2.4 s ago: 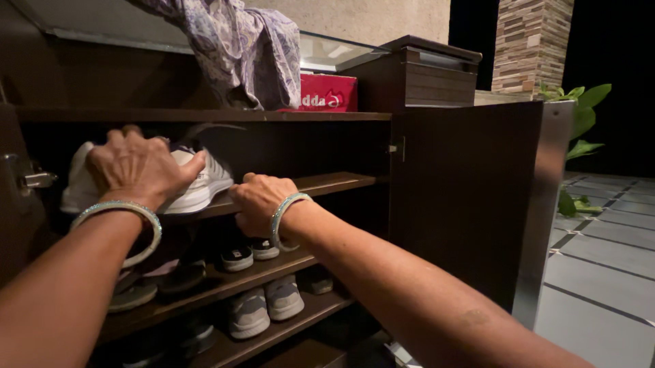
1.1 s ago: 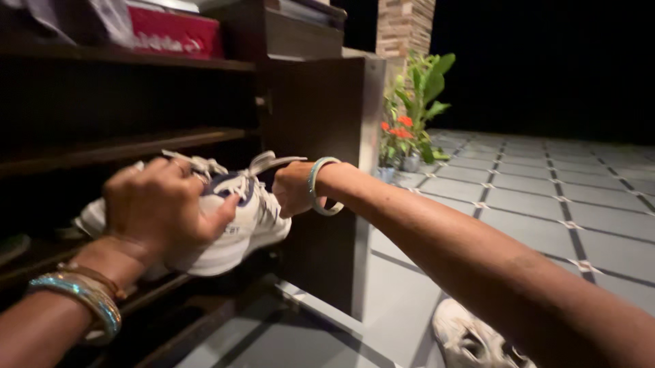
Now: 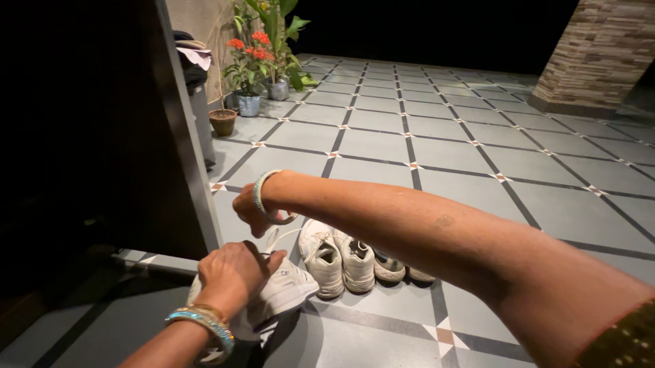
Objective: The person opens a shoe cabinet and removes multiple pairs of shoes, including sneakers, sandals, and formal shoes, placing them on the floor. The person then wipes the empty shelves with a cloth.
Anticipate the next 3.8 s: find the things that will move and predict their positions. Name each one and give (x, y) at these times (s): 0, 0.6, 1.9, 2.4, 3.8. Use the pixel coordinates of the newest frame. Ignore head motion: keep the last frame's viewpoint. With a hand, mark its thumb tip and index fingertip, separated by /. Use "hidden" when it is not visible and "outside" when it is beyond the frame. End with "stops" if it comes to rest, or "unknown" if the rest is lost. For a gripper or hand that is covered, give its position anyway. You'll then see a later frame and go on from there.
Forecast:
pair of white sneakers with navy lining: (261, 296) (279, 269) (312, 255) (306, 246) (306, 246)
left hand: (283, 253)/(251, 269) (308, 224)/(294, 232) (288, 293)/(276, 279) (296, 313)/(272, 279) outside
right hand: (261, 233)/(267, 226) (299, 225)/(308, 218) (311, 281)/(284, 261) (309, 275)/(293, 265) (77, 295)/(60, 294)

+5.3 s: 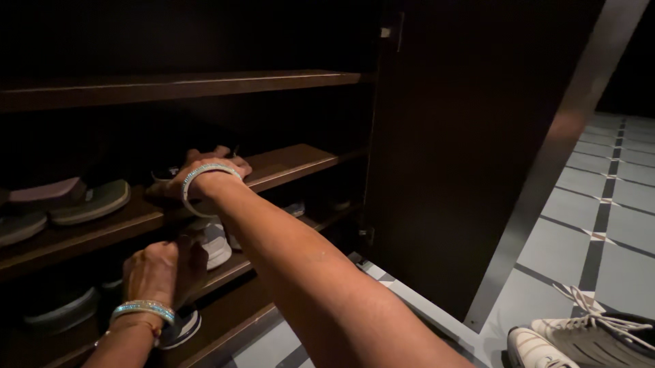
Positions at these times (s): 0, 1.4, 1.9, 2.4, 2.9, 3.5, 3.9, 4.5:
pair of glossy black sandals: (194, 172) (403, 247) outside outside outside outside outside outside
left hand: (166, 242)/(173, 257) (330, 264)/(339, 276) outside outside outside outside outside outside
right hand: (150, 194)/(196, 160) (408, 321)/(415, 250) outside outside outside outside outside outside

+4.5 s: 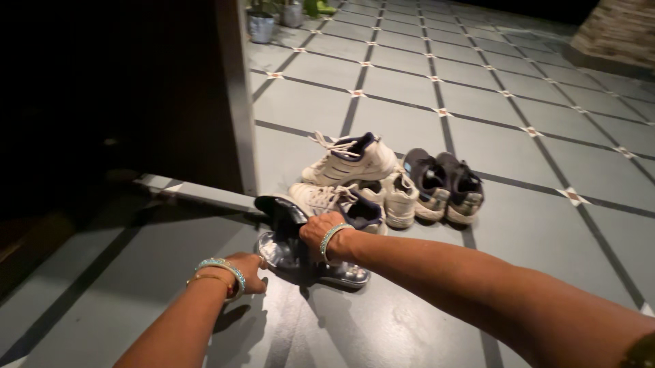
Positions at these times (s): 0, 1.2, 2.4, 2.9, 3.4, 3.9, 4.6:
left hand: (261, 288)/(264, 267) outside outside unknown
right hand: (318, 248)/(315, 241) (13, 194)/outside outside outside outside outside outside

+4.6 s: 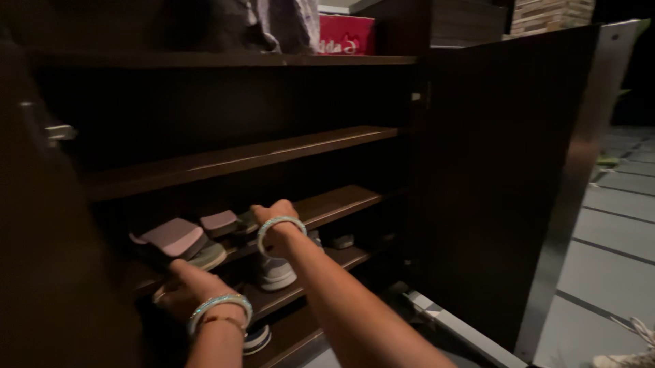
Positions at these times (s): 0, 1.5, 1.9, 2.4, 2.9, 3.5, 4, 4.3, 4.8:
pink slide stacked on olive sandal: (176, 240) (184, 223) (205, 226) (304, 219) (417, 288) outside outside outside outside
pink slide stacked on olive sandal: (225, 219) (248, 209) (271, 215) (369, 219) (480, 282) outside outside outside outside
left hand: (173, 261)/(176, 279) (200, 223)/(198, 261) (230, 237)/(206, 271) (328, 242)/(292, 270) (434, 330)/(405, 343) outside outside outside outside
right hand: (256, 208)/(268, 215) (256, 213)/(260, 226) (279, 226)/(280, 235) (384, 242)/(386, 248) (515, 304)/(515, 316) outside outside outside outside

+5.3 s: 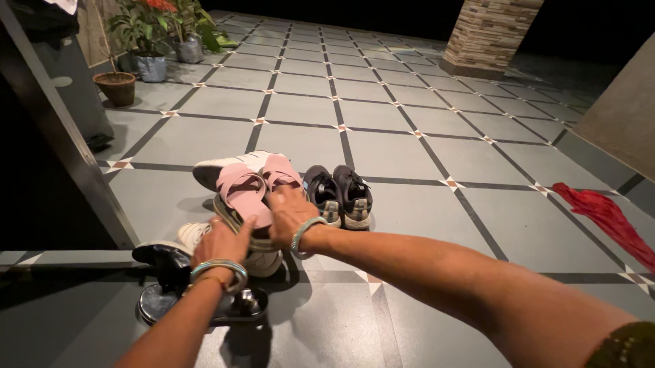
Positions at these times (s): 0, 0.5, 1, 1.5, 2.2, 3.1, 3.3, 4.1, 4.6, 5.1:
pink slide stacked on olive sandal: (283, 179) (296, 187) stops
left hand: (252, 217)/(217, 225) (196, 244)/(184, 253) (21, 267)/(14, 285) outside unknown
right hand: (273, 226)/(278, 204) (230, 242)/(225, 229) (71, 275)/(73, 265) outside unknown

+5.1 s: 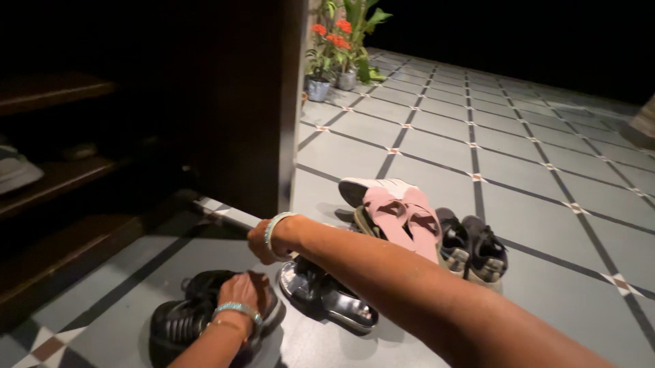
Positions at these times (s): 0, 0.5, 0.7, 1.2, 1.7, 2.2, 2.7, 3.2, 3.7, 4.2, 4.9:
pair of black sneakers with gray soles: (210, 317) (228, 329) (228, 329) (228, 329) (221, 344) (227, 332) (317, 252) (416, 202) (427, 219) (438, 208) (438, 208)
left hand: (263, 288)/(262, 283) (235, 299)/(231, 290) (207, 295)/(204, 285) (163, 309)/(167, 287) (197, 328)/(198, 300) (217, 281)/(219, 259) (295, 217)/(279, 197) (382, 208)/(371, 177) (375, 217)/(366, 186) (343, 224)/(338, 193) (282, 228)/(275, 195)
right hand: (271, 256)/(271, 257) (256, 254)/(258, 256) (227, 251)/(229, 253) (187, 300)/(180, 285) (229, 341)/(205, 316) (242, 315)/(236, 299) (335, 230)/(335, 218) (431, 186)/(437, 180) (413, 207)/(418, 200) (355, 205)/(355, 193) (283, 199)/(291, 195)

